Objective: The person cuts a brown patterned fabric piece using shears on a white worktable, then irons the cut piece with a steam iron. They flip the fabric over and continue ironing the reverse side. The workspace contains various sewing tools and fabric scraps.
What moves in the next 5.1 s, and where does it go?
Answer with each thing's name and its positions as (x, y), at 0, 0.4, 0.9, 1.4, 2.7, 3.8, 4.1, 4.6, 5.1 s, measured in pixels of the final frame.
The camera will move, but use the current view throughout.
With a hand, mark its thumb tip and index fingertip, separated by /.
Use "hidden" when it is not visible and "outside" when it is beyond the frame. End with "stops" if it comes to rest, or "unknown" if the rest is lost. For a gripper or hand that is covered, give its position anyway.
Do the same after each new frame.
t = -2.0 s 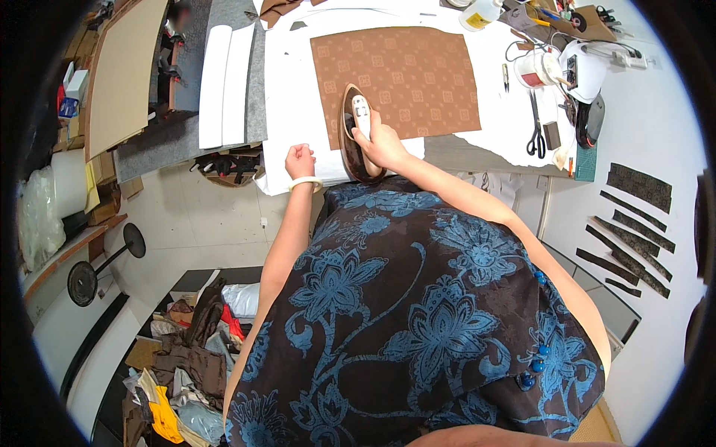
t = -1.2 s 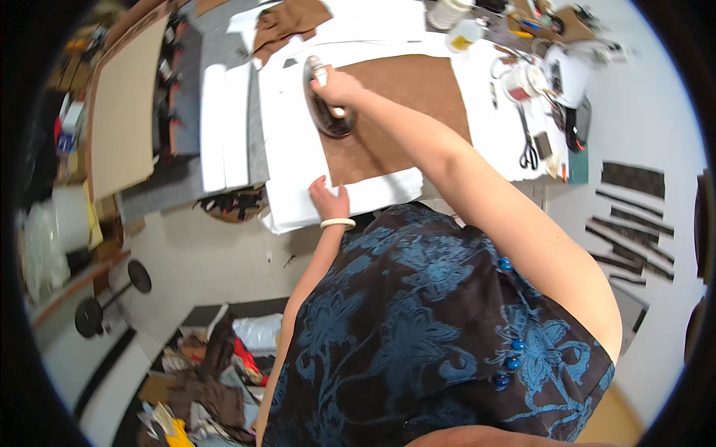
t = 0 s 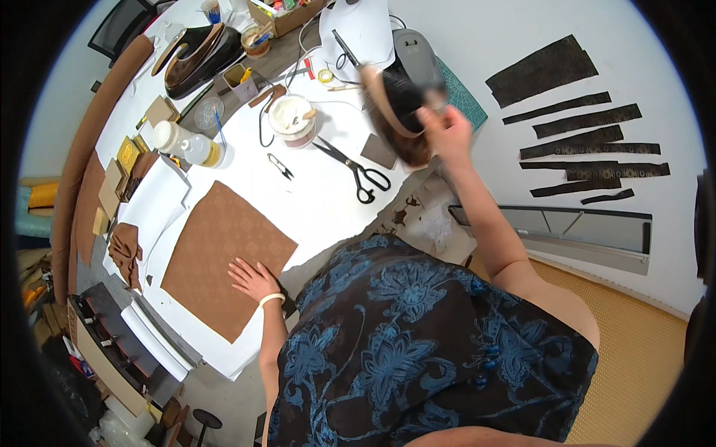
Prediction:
brown cordless steam iron: (401, 112) (427, 44) (396, 72) (414, 70) stops
brown patterned fabric piece with white backing: (224, 259) (224, 259) (224, 259) (225, 257) (177, 275) (165, 273) (219, 256) (239, 249) (242, 241)
left hand: (258, 264)/(236, 259) (263, 278)/(242, 279) (241, 336)/(243, 341) (228, 327)/(231, 321) (132, 327)/(133, 320) (146, 323)/(143, 310) (215, 322)/(219, 319) (242, 318)/(243, 319) (255, 271)/(240, 261)
right hand: (414, 113)/(425, 122) (434, 36)/(441, 50) (402, 70)/(407, 59) (295, 231)/(299, 218) (193, 199)/(199, 198) (225, 255)/(214, 258) (288, 234)/(282, 233) (311, 226)/(315, 225) (322, 223)/(321, 226)

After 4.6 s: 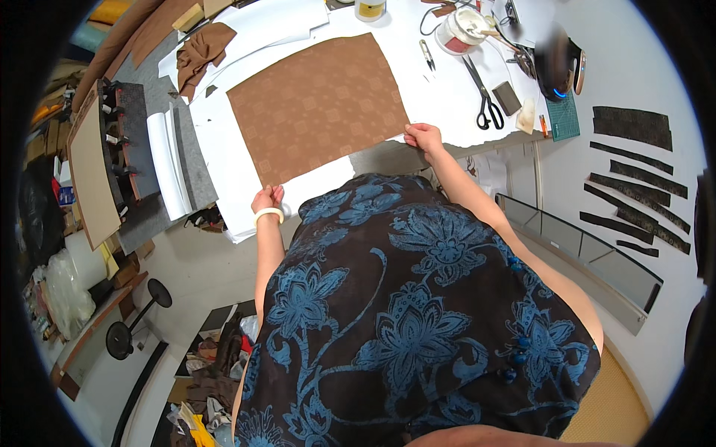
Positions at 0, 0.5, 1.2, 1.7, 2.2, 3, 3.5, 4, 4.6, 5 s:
brown patterned fabric piece with white backing: (320, 107) (325, 102) (325, 94) (324, 103) (323, 100) (319, 99) (320, 97) (417, 59) (356, 89) (355, 91)
left hand: (267, 185)/(268, 187) (327, 136)/(317, 118) (374, 130)/(376, 110) (388, 132)/(389, 124) (392, 128)/(393, 126) (376, 116)/(378, 116) (367, 111)/(369, 111) (393, 37)/(398, 33) (290, 152)/(297, 150) (310, 157)/(305, 161)
right hand: (405, 124)/(407, 126) (414, 128)/(410, 131) (410, 133)/(406, 133) (410, 132)/(406, 132) (399, 127)/(397, 126) (402, 119)/(399, 121) (409, 118)/(405, 118) (459, 43)/(453, 45) (309, 141)/(310, 141) (321, 137)/(325, 136)

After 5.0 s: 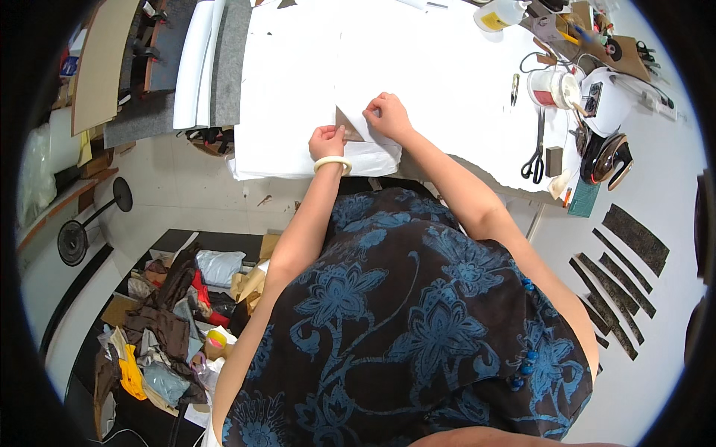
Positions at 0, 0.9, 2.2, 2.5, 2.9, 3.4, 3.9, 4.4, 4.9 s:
brown cordless steam iron: (611, 160) (611, 160) (622, 156) (521, 142) (404, 143) (373, 144) (375, 143) (391, 146) (384, 142)
left hand: (344, 126)/(336, 128) (337, 128)/(329, 129) (338, 154)/(327, 136) (340, 152)/(336, 135) (330, 151)/(324, 133) (325, 154)/(305, 134) (324, 153)/(305, 133) (330, 147)/(323, 133) (325, 147)/(318, 132)
right hand: (365, 113)/(370, 113) (376, 102)/(379, 107) (622, 165)/(628, 168) (520, 144)/(524, 123) (406, 143)/(399, 122) (381, 141)/(371, 118) (389, 139)/(379, 114) (414, 138)/(408, 117) (403, 137)/(400, 116)

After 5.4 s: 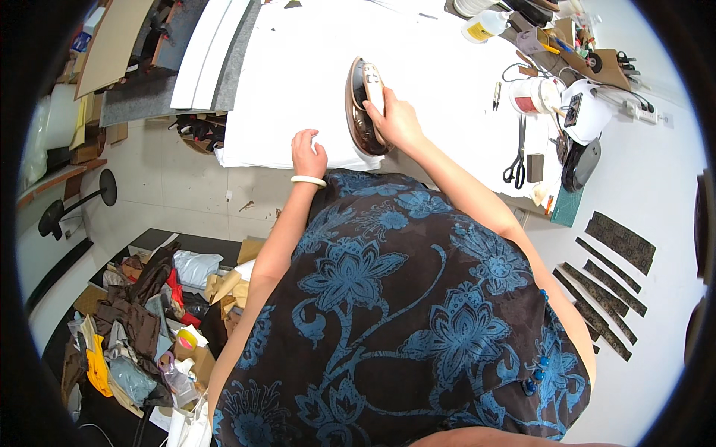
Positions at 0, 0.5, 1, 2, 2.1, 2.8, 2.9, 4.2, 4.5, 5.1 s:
brown cordless steam iron: (366, 105) (342, 97) (342, 96) (349, 50) (350, 50) (388, 59) (387, 60) (380, 100) (379, 102) (402, 109)
left hand: (316, 145)/(316, 134) (314, 145)/(313, 133) (316, 145)/(316, 132) (330, 150)/(331, 128) (330, 150)/(331, 128) (350, 157)/(352, 126) (350, 157)/(352, 126) (336, 149)/(321, 121) (344, 153)/(321, 118) unknown
right hand: (366, 104)/(385, 92) (335, 91)/(356, 88) (340, 96)/(361, 78) (343, 42)/(366, 31) (345, 43)/(367, 32) (387, 53)/(407, 45) (388, 53)/(408, 45) (379, 106)/(401, 91) (377, 110)/(402, 94) (401, 120)/(424, 100)

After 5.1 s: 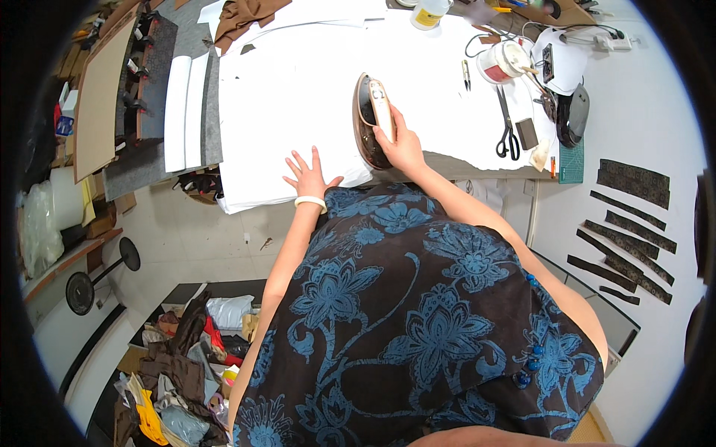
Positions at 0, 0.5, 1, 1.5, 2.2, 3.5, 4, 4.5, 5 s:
brown cordless steam iron: (374, 118) (388, 120) (390, 119) (379, 72) (380, 64) (410, 73) (415, 112) (417, 126) (419, 124)
right hand: (375, 129)/(392, 104) (390, 131)/(409, 108) (393, 134)/(412, 107) (379, 74)/(397, 53) (380, 63)/(400, 45) (413, 74)/(433, 57) (420, 123)/(441, 100) (422, 140)/(441, 116) (423, 130)/(440, 110)

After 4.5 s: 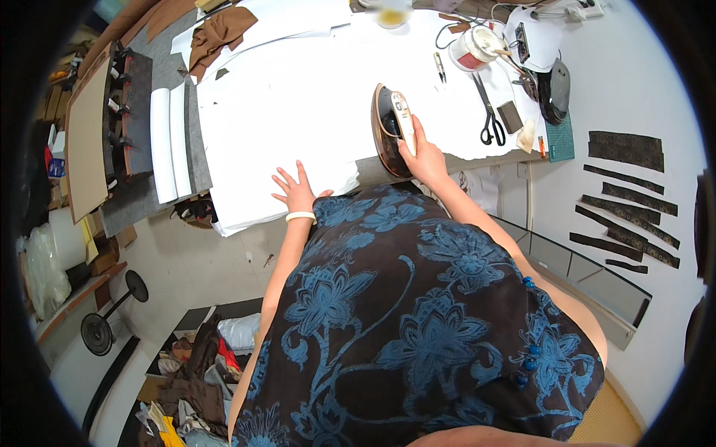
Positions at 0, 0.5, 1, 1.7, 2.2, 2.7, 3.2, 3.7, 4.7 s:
brown cordless steam iron: (394, 127) (395, 125) (417, 121) (423, 117) (439, 117) (429, 96) (424, 67) (421, 68) (399, 71)
right hand: (401, 141)/(416, 114) (400, 130)/(416, 108) (420, 127)/(435, 105) (425, 126)/(437, 105) (442, 124)/(457, 105) (433, 102)/(448, 83) (426, 66)/(443, 50) (425, 66)/(438, 48) (400, 70)/(415, 50)

